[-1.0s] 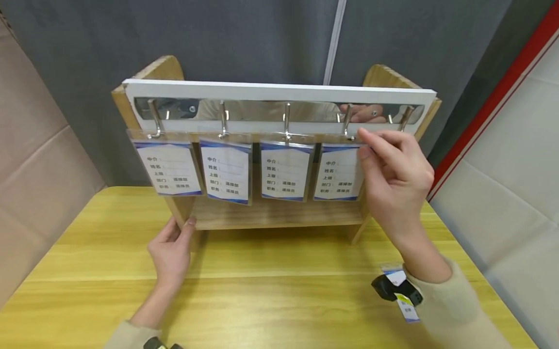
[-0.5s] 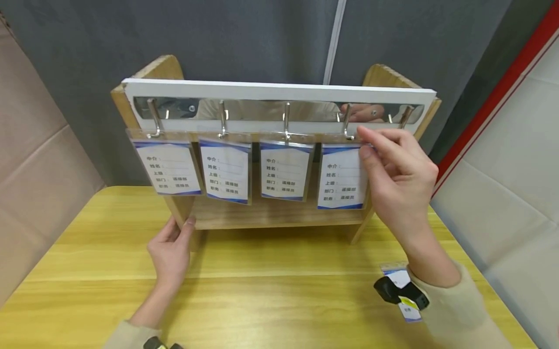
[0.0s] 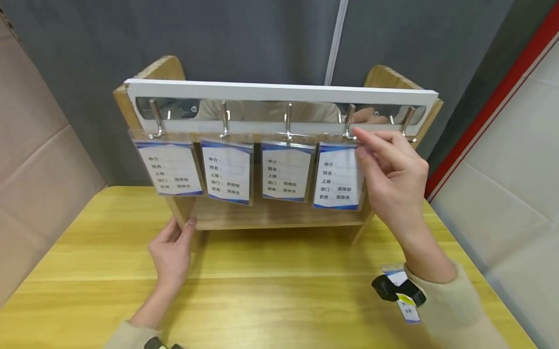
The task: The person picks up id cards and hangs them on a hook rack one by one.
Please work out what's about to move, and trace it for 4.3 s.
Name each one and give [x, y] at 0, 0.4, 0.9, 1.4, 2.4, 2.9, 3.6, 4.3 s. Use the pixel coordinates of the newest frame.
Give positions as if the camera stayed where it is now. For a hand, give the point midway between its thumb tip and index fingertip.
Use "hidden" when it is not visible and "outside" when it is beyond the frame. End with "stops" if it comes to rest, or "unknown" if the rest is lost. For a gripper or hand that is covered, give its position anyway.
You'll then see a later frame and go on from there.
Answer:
right hand: [360, 138] [359, 135] [363, 136] [373, 143] [408, 169] [419, 200] [422, 238] [411, 258]

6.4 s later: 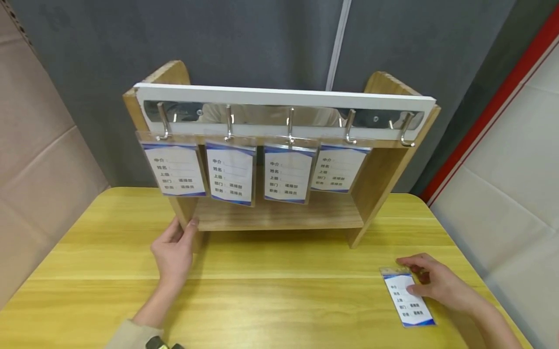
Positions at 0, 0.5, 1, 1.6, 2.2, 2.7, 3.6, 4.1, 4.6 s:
white and blue ID card in clear sleeve: [407, 298] [407, 298] [408, 297] [405, 287] [404, 278] [401, 269] [390, 244] [388, 222] [388, 206]
right hand: [403, 278] [403, 280] [406, 278] [409, 265] [412, 258] [411, 250] [408, 222] [410, 203] [415, 185]

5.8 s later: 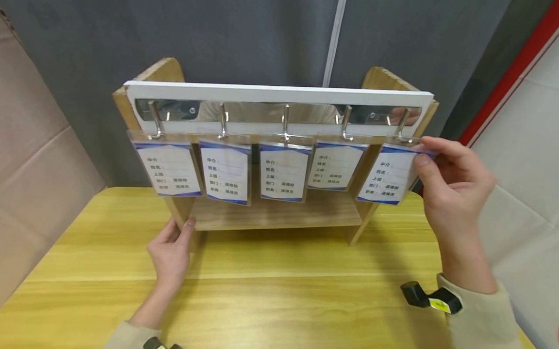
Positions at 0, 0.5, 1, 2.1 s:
right hand: [425, 147] [420, 144] [414, 143] [424, 147]

